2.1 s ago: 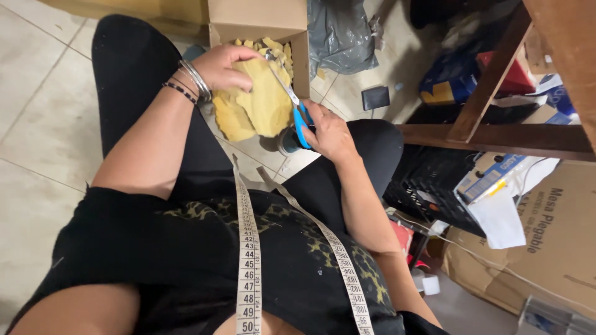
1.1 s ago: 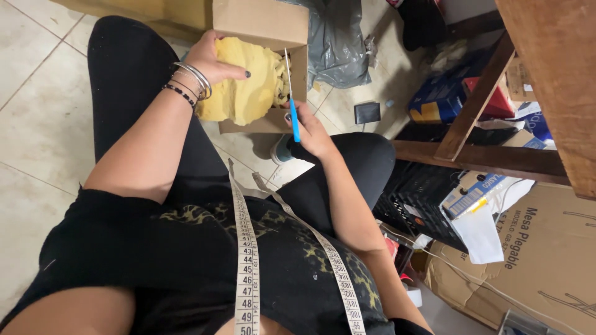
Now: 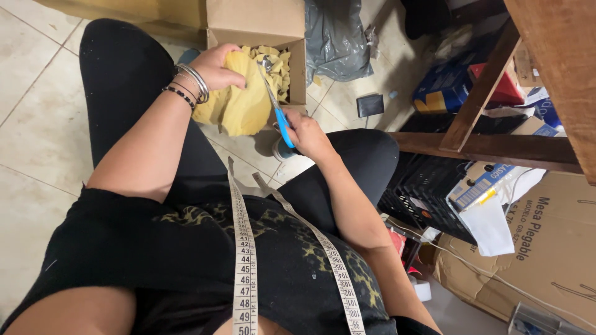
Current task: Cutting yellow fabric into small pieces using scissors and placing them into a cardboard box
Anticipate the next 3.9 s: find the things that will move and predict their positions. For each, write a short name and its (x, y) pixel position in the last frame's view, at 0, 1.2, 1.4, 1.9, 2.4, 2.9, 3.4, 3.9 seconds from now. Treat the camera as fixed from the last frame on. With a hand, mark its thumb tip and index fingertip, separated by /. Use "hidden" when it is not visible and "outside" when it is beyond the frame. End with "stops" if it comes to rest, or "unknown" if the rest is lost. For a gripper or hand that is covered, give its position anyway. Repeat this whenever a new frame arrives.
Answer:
blue-handled scissors: (277, 107) (294, 112) (283, 119) (281, 103) (278, 106) (276, 106) (271, 101) (307, 86)
crumpled yellow foam fabric piece: (237, 97) (239, 89) (243, 95) (249, 82) (253, 105) (248, 104) (243, 101) (255, 83)
left hand: (244, 87)/(241, 53) (234, 84)/(242, 52) (238, 86)/(251, 64) (250, 83)/(248, 41) (271, 110)/(259, 71) (263, 105)/(257, 73) (251, 96)/(247, 69) (264, 80)/(238, 40)
right hand: (277, 125)/(278, 120) (296, 133)/(292, 117) (290, 144)/(287, 122) (278, 128)/(281, 115) (273, 126)/(277, 120) (273, 122)/(272, 122) (270, 118)/(271, 122) (291, 104)/(291, 94)

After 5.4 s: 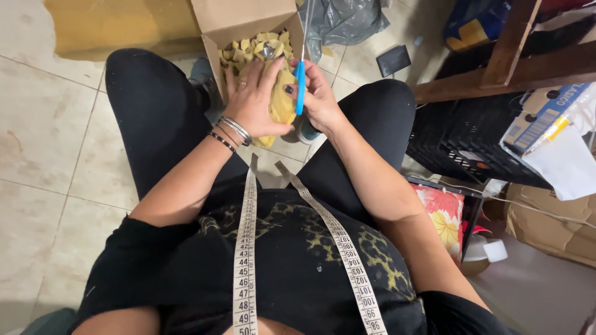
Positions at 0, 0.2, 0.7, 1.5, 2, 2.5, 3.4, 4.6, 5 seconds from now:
blue-handled scissors: (302, 61) (301, 60) (289, 91) (274, 93) (269, 92) (280, 88) (273, 96) (272, 100) (299, 72)
crumpled yellow foam fabric piece: (277, 100) (269, 103) (234, 88) (236, 95) (229, 98) (228, 94) (238, 101) (234, 98) (259, 96)
left hand: (291, 131)/(280, 59) (283, 117)/(270, 79) (244, 84)/(230, 60) (254, 82)/(246, 63) (247, 86)/(242, 82) (241, 75)/(238, 73) (255, 90)/(255, 84) (248, 87)/(250, 79) (276, 109)/(264, 63)
right hand: (288, 88)/(292, 65) (285, 88)/(290, 63) (287, 108)/(291, 91) (276, 116)/(280, 105) (270, 112)/(277, 109) (278, 107)/(276, 105) (274, 113)/(273, 111) (274, 116)/(276, 117) (281, 95)/(285, 76)

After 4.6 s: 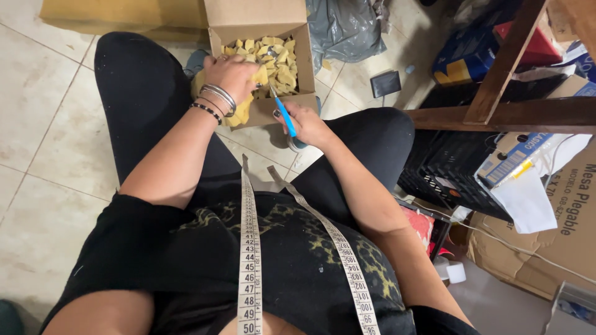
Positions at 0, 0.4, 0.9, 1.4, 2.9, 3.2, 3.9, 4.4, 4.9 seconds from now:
blue-handled scissors: (278, 100) (310, 78) (323, 71) (300, 80) (280, 102) (283, 102) (276, 93) (283, 91) (285, 101)
crumpled yellow foam fabric piece: (238, 93) (267, 95) (278, 92) (245, 78) (247, 83) (239, 78) (245, 93) (244, 85) (249, 101)
left hand: (255, 84)/(257, 77) (281, 110)/(276, 64) (276, 96)/(261, 38) (256, 68)/(249, 51) (262, 65)/(254, 56) (254, 62)/(245, 51) (260, 82)/(255, 72) (257, 60)/(251, 54) (257, 73)/(260, 52)
right hand: (278, 116)/(279, 118) (289, 98)/(295, 80) (300, 93)/(308, 74) (293, 104)/(298, 82) (277, 119)/(284, 116) (284, 126)/(284, 115) (279, 117)/(279, 110) (286, 113)/(285, 110) (289, 133)/(289, 106)

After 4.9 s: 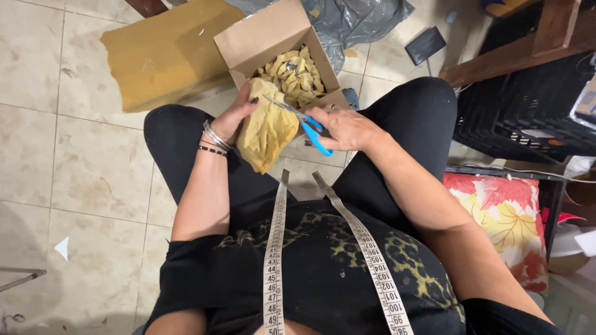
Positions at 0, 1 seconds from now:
crumpled yellow foam fabric piece: (266, 126) (277, 135)
left hand: (264, 100)/(264, 79) (276, 109)/(270, 117)

